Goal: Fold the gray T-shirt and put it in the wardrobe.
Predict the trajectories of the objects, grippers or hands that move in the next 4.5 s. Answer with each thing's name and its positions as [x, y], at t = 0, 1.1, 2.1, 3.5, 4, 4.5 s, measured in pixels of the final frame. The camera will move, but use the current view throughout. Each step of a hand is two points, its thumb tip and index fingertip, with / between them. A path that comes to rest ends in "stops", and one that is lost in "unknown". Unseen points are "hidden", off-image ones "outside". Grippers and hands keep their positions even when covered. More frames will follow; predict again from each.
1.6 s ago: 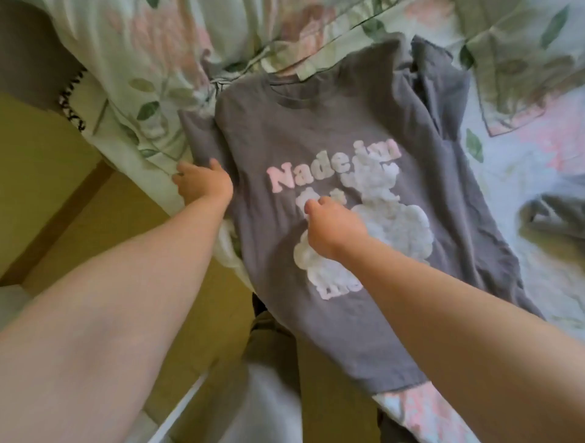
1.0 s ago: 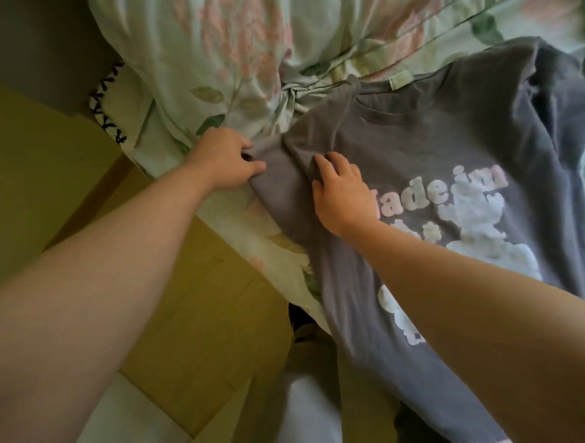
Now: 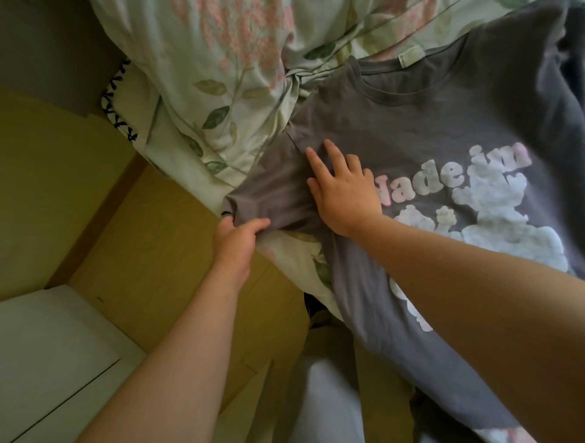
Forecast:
gray printed T-shirt: [475, 224] [468, 231] [498, 221] [493, 235] [501, 233] [485, 239]
left hand: [268, 219]/[254, 208] [246, 213]/[244, 217] [367, 141]/[359, 142] outside outside [456, 99]/[478, 95]
right hand: [312, 178]/[313, 148] [307, 195]/[311, 163] [358, 190]/[361, 147] outside outside [565, 154]/[564, 167]

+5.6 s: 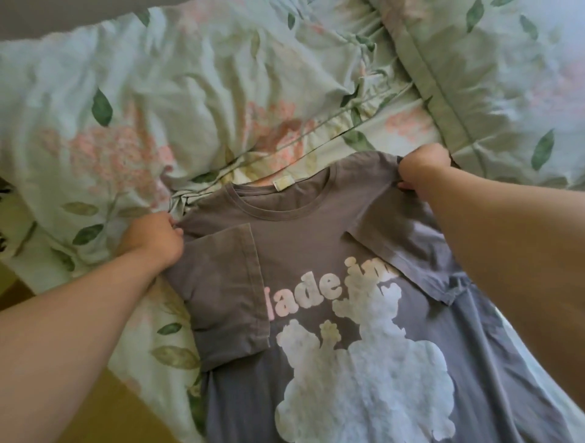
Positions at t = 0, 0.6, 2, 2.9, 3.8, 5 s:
gray printed T-shirt: [352, 329] [354, 335] [378, 402] [379, 405] [383, 406] [371, 389]
left hand: [179, 228]/[174, 232] [199, 253]/[187, 243] outside outside outside outside
right hand: [406, 164]/[402, 167] [410, 170]/[399, 171] [536, 412]/[533, 408] outside/[492, 427] outside outside

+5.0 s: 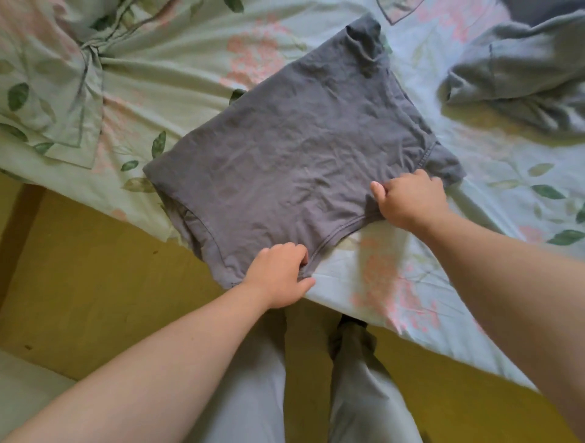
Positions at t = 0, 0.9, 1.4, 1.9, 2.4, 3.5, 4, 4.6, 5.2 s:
gray printed T-shirt: [297, 160] [298, 171] [313, 168] [361, 134] [314, 144] [273, 184] [277, 175] [285, 163] [294, 183]
left hand: [315, 275]/[305, 263] [370, 59]/[376, 48] [354, 63]/[363, 48] outside [255, 47]/[265, 47] [194, 148]/[189, 149] [198, 126]/[194, 130] [231, 92]/[229, 76] [301, 58]/[285, 69]
right hand: [375, 181]/[390, 197] [411, 144]/[431, 148] [419, 141]/[438, 145] [483, 105]/[505, 109] [298, 219]/[298, 211] [277, 80]/[266, 85] [305, 59]/[294, 77] [348, 122]/[354, 122] [364, 168]/[369, 194]

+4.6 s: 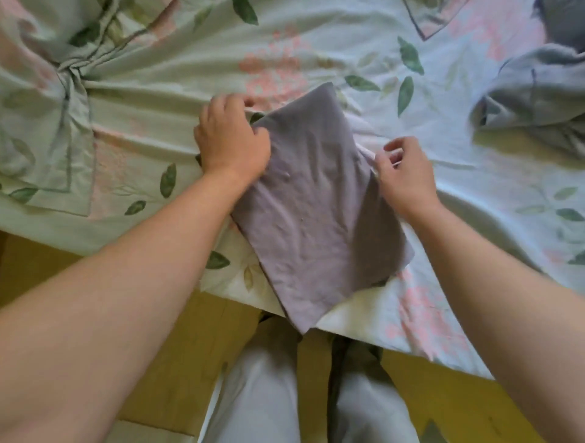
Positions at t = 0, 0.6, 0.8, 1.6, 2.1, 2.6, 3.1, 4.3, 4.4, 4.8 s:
gray printed T-shirt: [315, 201] [321, 217] [326, 217] [326, 207] [426, 250] [483, 308] [454, 276] [434, 282] [434, 284] [417, 288]
left hand: [254, 127]/[249, 106] [325, 78]/[303, 86] [336, 82]/[315, 73] [320, 239]/[309, 207] [418, 250]/[404, 230] [497, 291]/[487, 254] [415, 261]/[413, 279] [421, 269]/[419, 227] [460, 255]/[471, 209] [438, 263]/[430, 223]
right hand: [382, 153]/[386, 152] [398, 202]/[401, 226] [388, 208]/[400, 232] [366, 263]/[361, 259] [491, 284]/[489, 275] [571, 332]/[581, 317] [430, 314]/[430, 286] [435, 305]/[425, 306] [434, 307]/[415, 311] [407, 345]/[400, 331]

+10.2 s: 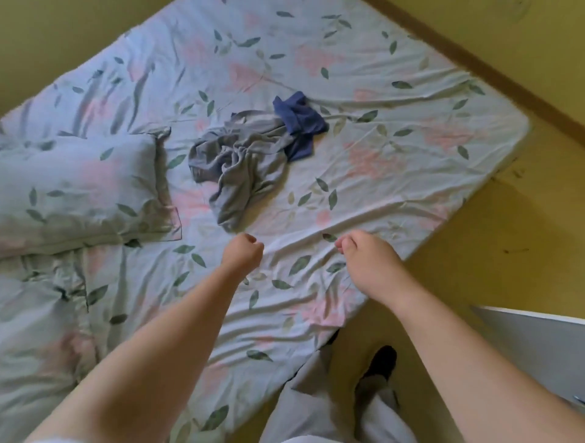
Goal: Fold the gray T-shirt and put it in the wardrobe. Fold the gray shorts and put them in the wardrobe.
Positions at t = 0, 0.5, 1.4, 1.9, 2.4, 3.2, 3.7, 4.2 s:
gray drawstring shorts: [239, 164] [235, 155] [259, 179] [545, 165] outside outside outside outside
left hand: [256, 248]/[259, 255] [237, 191]/[217, 186] [188, 61]/[206, 82] unknown
right hand: [345, 233]/[334, 245] [307, 200]/[298, 205] [248, 179]/[254, 117] unknown

